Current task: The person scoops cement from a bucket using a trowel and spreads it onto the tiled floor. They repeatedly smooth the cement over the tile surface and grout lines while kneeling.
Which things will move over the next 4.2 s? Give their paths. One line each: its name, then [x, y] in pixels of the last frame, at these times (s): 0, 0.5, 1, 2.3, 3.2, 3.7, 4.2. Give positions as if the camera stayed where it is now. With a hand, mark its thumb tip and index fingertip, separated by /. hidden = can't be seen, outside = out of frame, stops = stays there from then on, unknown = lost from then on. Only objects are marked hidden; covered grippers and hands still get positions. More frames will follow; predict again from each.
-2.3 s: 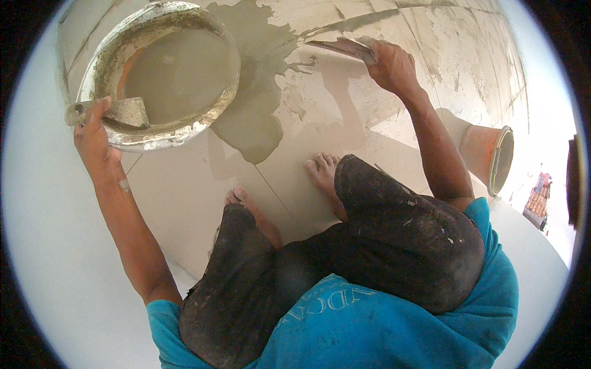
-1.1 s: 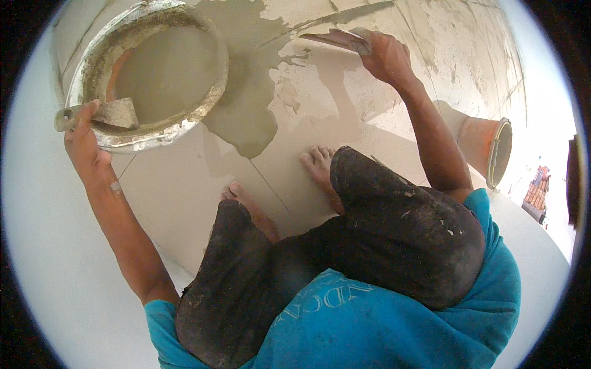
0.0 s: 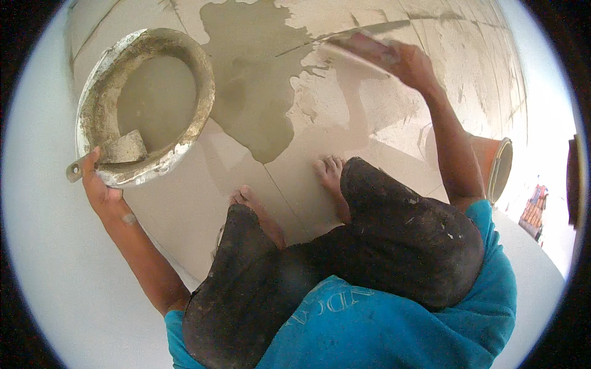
white-rimmed cement bucket: [146, 107] [149, 105] [150, 106] [154, 97] stops
small metal trowel: [111, 153] [117, 144] [120, 136] [132, 117] stops
red plastic spreader: [364, 48] hidden hidden outside outside outside outside
left hand: [98, 146]/[101, 140] [100, 148]/[101, 140] [100, 146]/[103, 140] [114, 122]/[85, 133] [101, 122]/[85, 129] unknown
right hand: [392, 55]/[390, 44] outside outside outside outside outside outside

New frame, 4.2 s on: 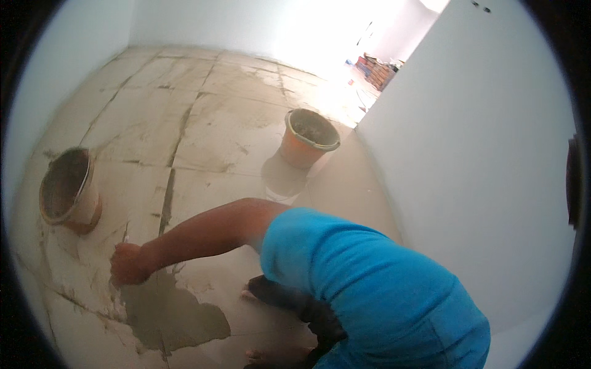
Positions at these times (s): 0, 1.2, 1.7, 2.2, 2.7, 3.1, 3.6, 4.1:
red plastic spreader: [122, 247] [181, 252] [193, 252] [187, 249] [168, 198] [158, 153] [105, 226] [113, 274]
left hand: outside [408, 141]/[409, 138] [409, 171]/[417, 162] [388, 164]/[407, 147] [234, 168]/[218, 180] unknown
right hand: [129, 278]/[127, 277] [216, 246]/[208, 244] [201, 247]/[196, 245] [198, 247]/[194, 244] [192, 254]/[186, 251] [157, 152]/[132, 151] [104, 224]/[98, 217] [126, 247]/[120, 245]

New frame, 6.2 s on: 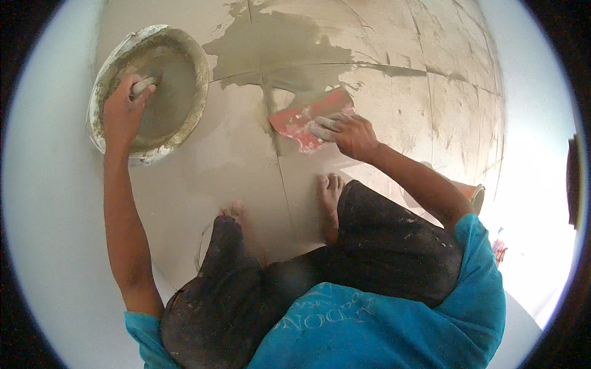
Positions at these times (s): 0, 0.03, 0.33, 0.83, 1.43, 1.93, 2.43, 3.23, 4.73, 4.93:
small metal trowel: [146, 85] [146, 83] [146, 97] [127, 83] [154, 78] [119, 83] [152, 69] [121, 79] [132, 77] [139, 82]
red plastic spreader: [309, 120] [307, 118] [290, 96] [399, 67] [332, 47] [361, 30] [324, 24] hidden [242, 46] [256, 50]
left hand: [149, 88]/[138, 83] [152, 87]/[141, 83] [150, 100]/[136, 95] [130, 82]/[116, 87] [156, 83]/[140, 86] [127, 83]/[111, 88] [158, 72]/[142, 76] [130, 81]/[115, 84] [145, 76]/[129, 82] [149, 81]/[135, 88]
right hand: [335, 136]/[313, 128] [333, 132]/[310, 125] [315, 107]/[293, 99] [410, 64]/[409, 60] [344, 42]/[349, 34] [376, 23]/[376, 17] [337, 16]/[330, 3] outside [269, 21]/[275, 19] [282, 23]/[286, 23]

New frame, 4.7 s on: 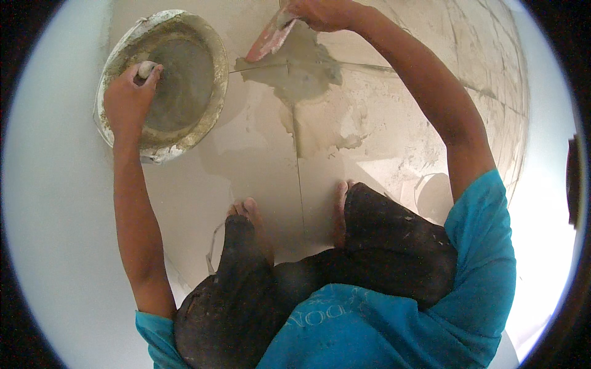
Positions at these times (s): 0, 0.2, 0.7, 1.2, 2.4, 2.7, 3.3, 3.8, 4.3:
small metal trowel: [146, 71] [153, 76] [145, 70] [158, 77] [143, 86] [152, 73] [148, 82] [146, 70] [143, 77]
red plastic spreader: [271, 39] [285, 45] [297, 32] [309, 18] [344, 57] [330, 46] [309, 31] [300, 148] [266, 88]
left hand: [161, 67]/[144, 71] [165, 73]/[150, 78] [158, 65]/[141, 71] [172, 74]/[154, 76] [153, 81]/[137, 82] [164, 70]/[146, 69] [161, 78]/[147, 80] [159, 66]/[142, 70] [156, 71]/[139, 76]
right hand: [301, 16]/[308, 14] [316, 19]/[320, 19] outside [322, 14]/[327, 5] [362, 58]/[360, 52] [348, 44]/[348, 39] [319, 9]/[326, 13] [321, 176]/[298, 166] [267, 106]/[248, 94]

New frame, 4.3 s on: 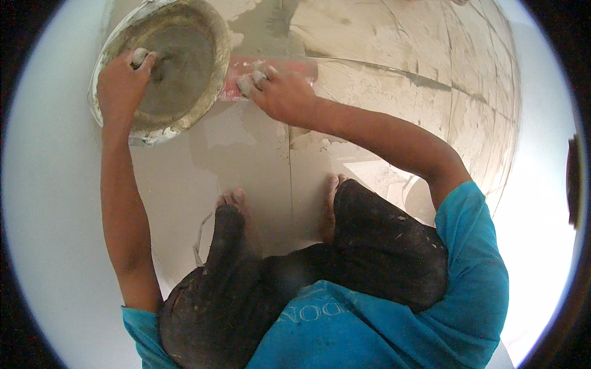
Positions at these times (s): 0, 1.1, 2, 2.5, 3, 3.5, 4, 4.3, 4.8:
small metal trowel: [142, 59] [132, 68] [136, 69] [150, 54] [140, 76] [172, 51] [139, 59] [175, 60] [147, 54]
red plastic spreader: [263, 77] [250, 20] [377, 20] [328, 14] [306, 7] [367, 11] [386, 11] [387, 15] [385, 16]
left hand: [156, 54]/[138, 58] [143, 63]/[129, 67] [150, 66]/[135, 69] [163, 51]/[147, 52] [155, 69]/[137, 74] [184, 50]/[168, 49] [154, 54]/[139, 57] [187, 61]/[175, 56] [157, 50]/[144, 50]
right hand: [263, 96]/[245, 82] outside [397, 26]/[385, 21] [344, 7]/[333, 3] outside [387, 23]/[380, 5] [414, 31]/[407, 17] [410, 33]/[407, 23] [409, 35]/[404, 23]

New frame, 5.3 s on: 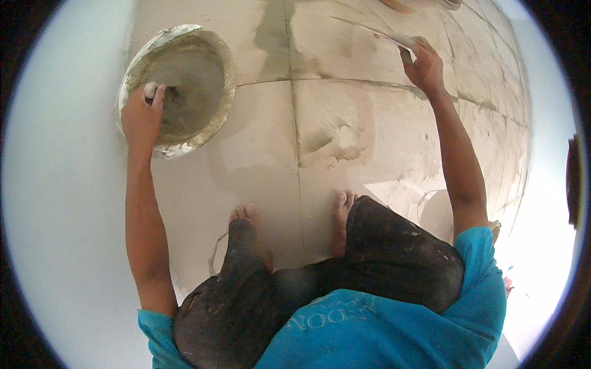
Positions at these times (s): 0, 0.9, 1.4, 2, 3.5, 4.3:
white-rimmed cement bucket: [176, 90] [176, 90] [181, 90] [176, 85] [157, 98] [158, 98]
small metal trowel: [154, 90] [124, 109] [134, 111] [140, 109] [123, 117] [123, 114]
red plastic spreader: [380, 33] [386, 39] [382, 40] [400, 50] [347, 65] [339, 63]
left hand: [165, 88]/[151, 90] [127, 97]/[106, 104] [133, 95]/[132, 98] [131, 100]/[134, 94] [119, 106]/[115, 101] [119, 103]/[115, 97]
right hand: [402, 49]/[399, 39] [402, 49]/[399, 39] [405, 54]/[404, 46] [417, 69]/[417, 58] [378, 84]/[371, 70] [367, 79]/[360, 66]

